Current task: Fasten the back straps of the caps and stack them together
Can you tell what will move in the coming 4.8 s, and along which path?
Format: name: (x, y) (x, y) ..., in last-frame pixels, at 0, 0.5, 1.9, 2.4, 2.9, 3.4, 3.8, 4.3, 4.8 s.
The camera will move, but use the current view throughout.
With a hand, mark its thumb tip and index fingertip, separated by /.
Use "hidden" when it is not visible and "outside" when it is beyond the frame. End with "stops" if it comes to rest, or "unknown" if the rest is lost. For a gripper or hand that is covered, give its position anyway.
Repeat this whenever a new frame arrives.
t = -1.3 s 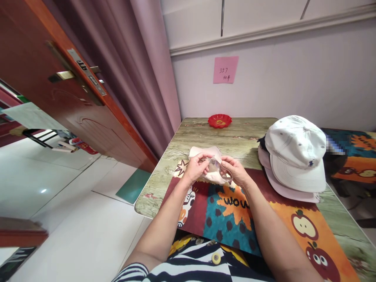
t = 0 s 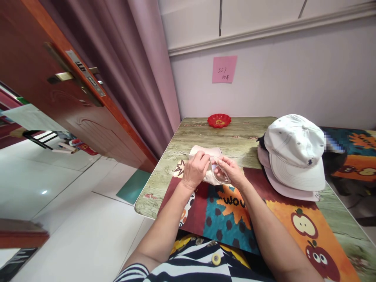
left hand: (209, 163)/(211, 162) (207, 162)/(201, 160) (212, 159)/(208, 160) (212, 160)/(208, 161) (214, 161)/(210, 161) (213, 161)/(211, 162) (212, 160)/(210, 162) (215, 166)/(212, 165) (215, 165)/(212, 165)
right hand: (218, 161)/(216, 164) (219, 160)/(218, 162) (219, 162)/(221, 166) (217, 164)/(218, 168) (215, 164)/(216, 165) (216, 165)/(218, 166) (217, 167)/(219, 171) (217, 168)/(220, 173) (215, 165)/(218, 170)

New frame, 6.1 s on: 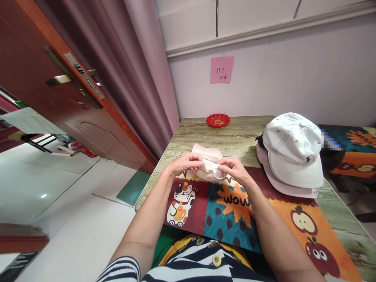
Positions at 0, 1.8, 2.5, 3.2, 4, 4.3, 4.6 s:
cream baseball cap: (210, 166) (211, 167) (214, 170) (203, 157) (274, 92) (300, 119) (293, 138)
left hand: (205, 165)/(203, 168) (202, 163)/(203, 162) (193, 147)/(201, 146) (184, 145)/(197, 141) (223, 182)/(223, 182) (220, 183)/(223, 184) (220, 184)/(223, 185)
right hand: (218, 167)/(218, 170) (225, 164)/(220, 162) (239, 155)/(228, 157) (230, 159)/(218, 164) (301, 124)/(302, 114) (321, 152)/(325, 145) (316, 169)/(321, 162)

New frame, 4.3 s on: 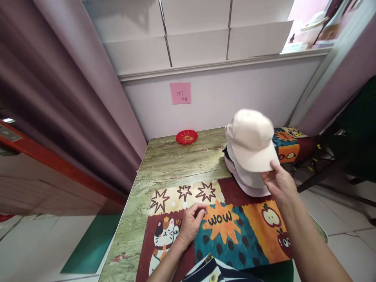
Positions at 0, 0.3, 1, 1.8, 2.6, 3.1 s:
cream baseball cap: (251, 139) (250, 152) (251, 154) (245, 150) (246, 153) (250, 158)
right hand: (270, 161)/(270, 155) (270, 173)/(272, 167) unknown

